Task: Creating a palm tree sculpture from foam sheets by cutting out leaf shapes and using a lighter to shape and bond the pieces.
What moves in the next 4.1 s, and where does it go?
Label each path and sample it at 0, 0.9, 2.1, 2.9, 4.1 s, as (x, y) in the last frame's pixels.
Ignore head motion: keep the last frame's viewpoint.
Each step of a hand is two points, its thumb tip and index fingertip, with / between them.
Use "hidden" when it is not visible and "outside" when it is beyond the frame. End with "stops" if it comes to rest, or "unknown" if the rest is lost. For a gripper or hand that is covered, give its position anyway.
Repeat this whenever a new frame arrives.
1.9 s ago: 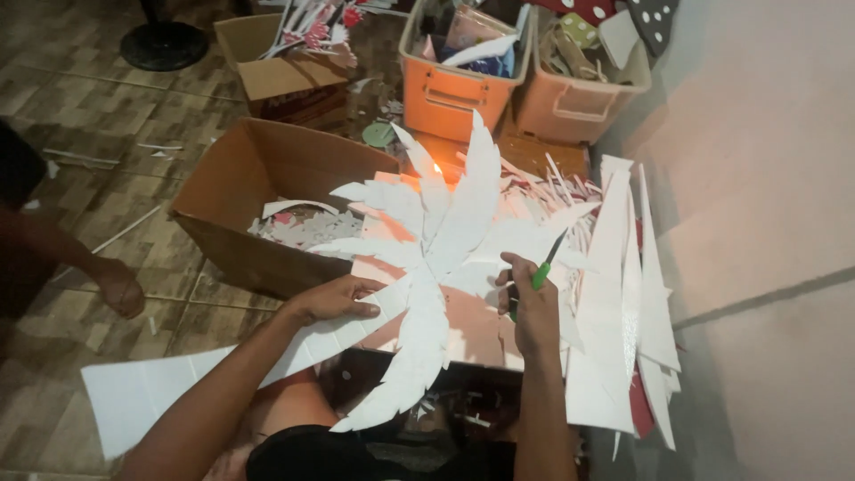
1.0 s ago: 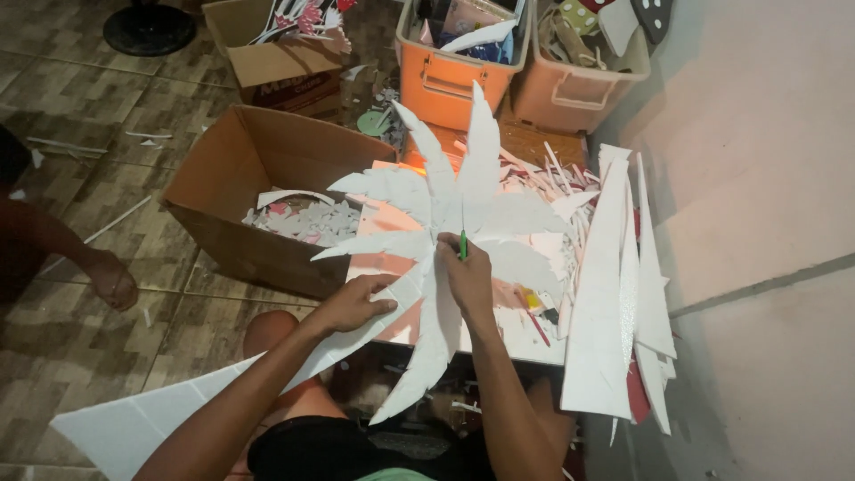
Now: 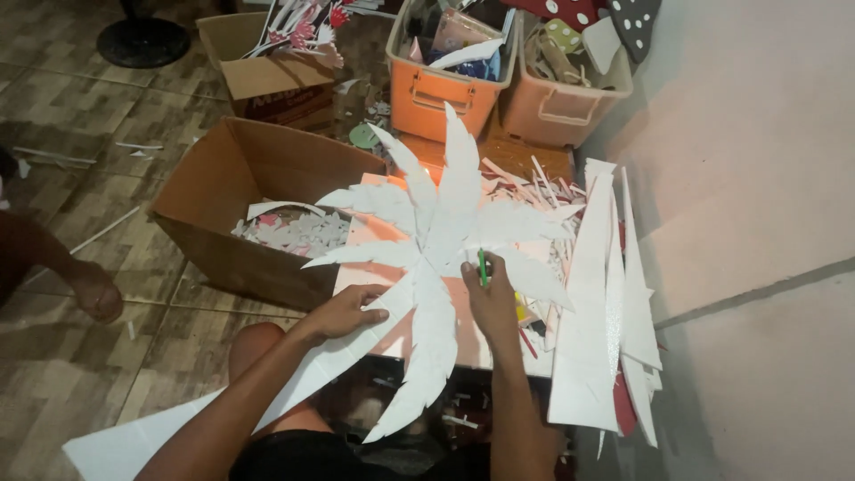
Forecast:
green-handled knife: (482, 263) (431, 277) (426, 278) (440, 270) (441, 284)
right hand: (464, 263)/(482, 256) (429, 285)/(436, 277) (421, 291)/(429, 282) (438, 276)/(445, 267) (439, 298)/(443, 282)

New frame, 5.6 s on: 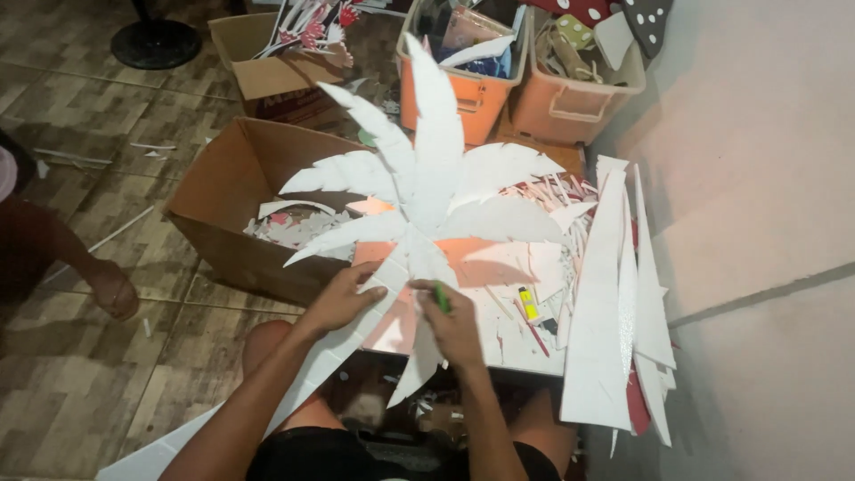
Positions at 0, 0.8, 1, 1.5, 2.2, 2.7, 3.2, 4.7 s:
white foam palm tree: (407, 235) (423, 237) (425, 239) (417, 243) (376, 222) (379, 222) (380, 219) (389, 227)
green-handled knife: (440, 295) (503, 293) (501, 275) (497, 265) (495, 292) (445, 255) (440, 247) (496, 286)
left hand: (382, 292)/(389, 271) (391, 298)/(398, 279) (390, 301)/(398, 283) (401, 297)/(395, 298) (395, 243)/(365, 245) (393, 246)/(363, 245) (390, 246)/(364, 244) (399, 256)/(370, 246)
right hand: (420, 297)/(409, 286) (480, 283)/(479, 278) (474, 265)/(472, 262) (466, 260)/(461, 259) (486, 302)/(497, 289) (457, 262)/(451, 255) (450, 258)/(444, 251) (499, 303)/(498, 300)

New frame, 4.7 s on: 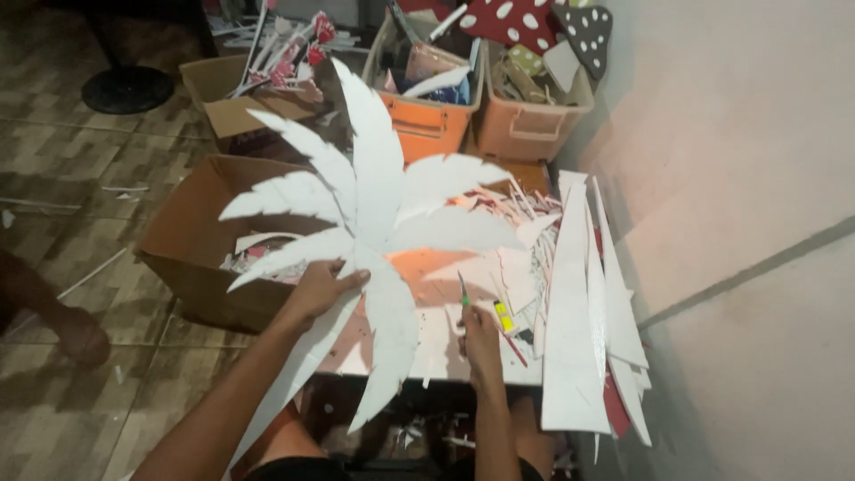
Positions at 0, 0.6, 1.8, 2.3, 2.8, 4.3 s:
white foam palm tree: (357, 246) (351, 267) (382, 251) (378, 255) (383, 261) (332, 238)
green-handled knife: (465, 297) (469, 334) (446, 304) (443, 310) (445, 314) (423, 276)
left hand: (367, 272)/(340, 266) (352, 303)/(349, 297) (224, 284)/(222, 276) (265, 269)/(269, 261) (194, 228)/(165, 206) (310, 326)/(315, 307)
right hand: (468, 312)/(468, 310) (456, 324)/(452, 340) (415, 305)/(416, 302) (417, 314)/(412, 307) (418, 319)/(413, 315) (394, 283)/(391, 281)

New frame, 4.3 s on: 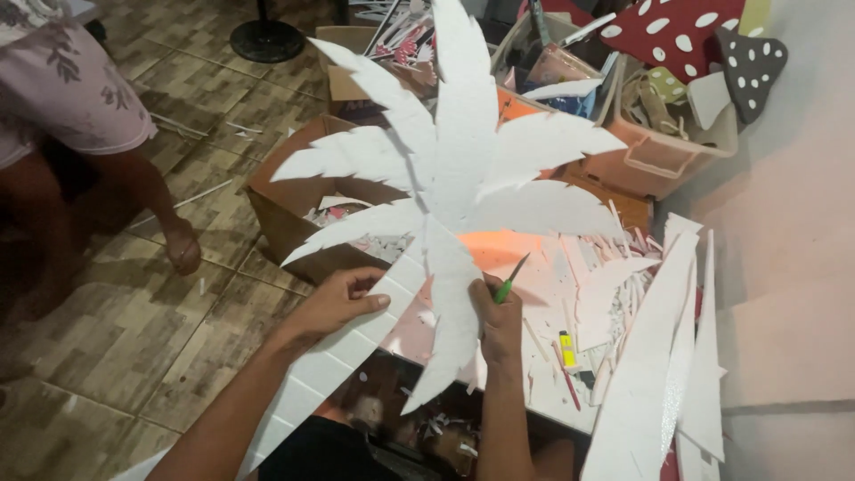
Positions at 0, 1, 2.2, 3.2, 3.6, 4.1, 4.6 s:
white foam palm tree: (427, 222) (410, 225) (451, 238) (371, 213) (383, 218) (391, 231) (383, 259)
green-handled knife: (508, 285) (478, 284) (502, 265) (476, 289) (482, 291) (482, 293) (470, 311)
left hand: (388, 304)/(395, 285) (364, 298)/(380, 280) (347, 306)/(356, 317) (319, 269)/(317, 259) (322, 272)/(320, 254) (338, 281)/(339, 267) (315, 322)/(331, 290)
right hand: (476, 283)/(473, 280) (462, 268)/(467, 249) (470, 268)/(470, 257) (460, 284)/(454, 273) (472, 271)/(459, 266) (455, 285)/(462, 285) (455, 310)/(459, 299)

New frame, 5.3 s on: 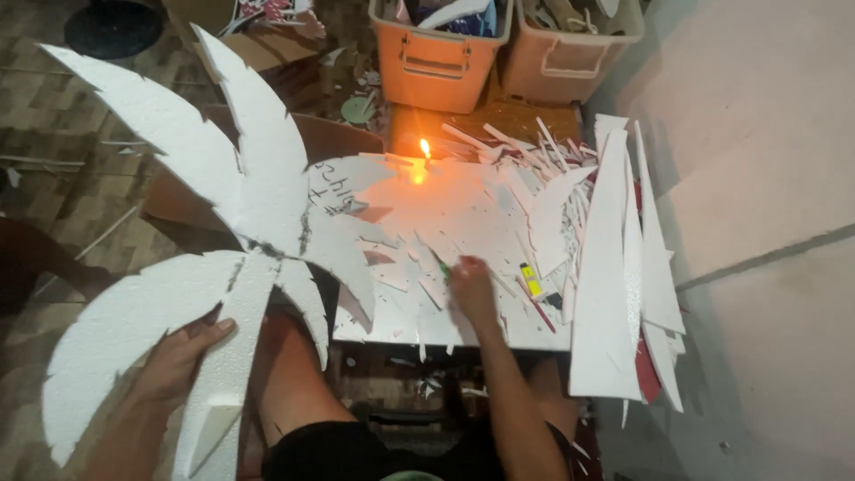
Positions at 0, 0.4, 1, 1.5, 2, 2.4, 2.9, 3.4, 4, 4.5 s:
white foam palm tree: (271, 257) (272, 243) (286, 250) (294, 263) (297, 265) (299, 267) (303, 269) stops
translucent glue stick: (502, 282) (493, 270) (451, 158) (438, 150) (439, 149) (439, 150) (442, 148) (440, 146) (440, 146) (441, 159)
left hand: (222, 329)/(233, 322) (238, 306)/(238, 295) (246, 311)/(258, 300) (255, 324)/(276, 317) (257, 327)/(278, 318) (259, 327)/(277, 320) (260, 330)/(275, 326) (263, 328)/(274, 325) (261, 328)/(273, 326) (261, 331)/(285, 318)
right hand: (451, 274)/(454, 266) (498, 279)/(502, 280) (464, 169)/(464, 161) (449, 149)/(444, 156) (447, 152)/(447, 148) (450, 146)/(450, 158) (452, 141)/(451, 154) (450, 147)/(447, 151) (452, 157)/(449, 149) (467, 151)/(459, 154)

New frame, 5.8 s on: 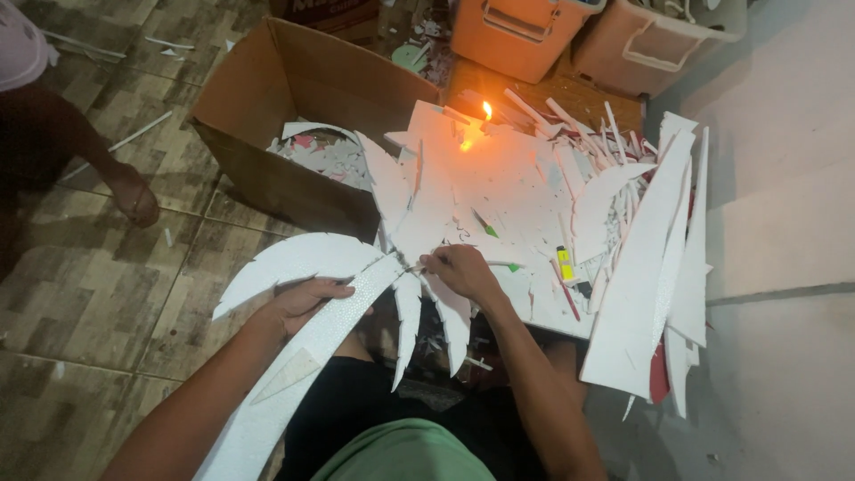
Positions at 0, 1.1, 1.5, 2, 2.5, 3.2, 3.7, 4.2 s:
translucent glue stick: (418, 269) (414, 272) (425, 272) (418, 270) (433, 252) (502, 110) stops
right hand: (430, 256)/(435, 273) (432, 278)/(433, 280) (433, 277)/(432, 274) (424, 272)/(424, 267) (453, 254)/(450, 255) (512, 121)/(515, 110) stops

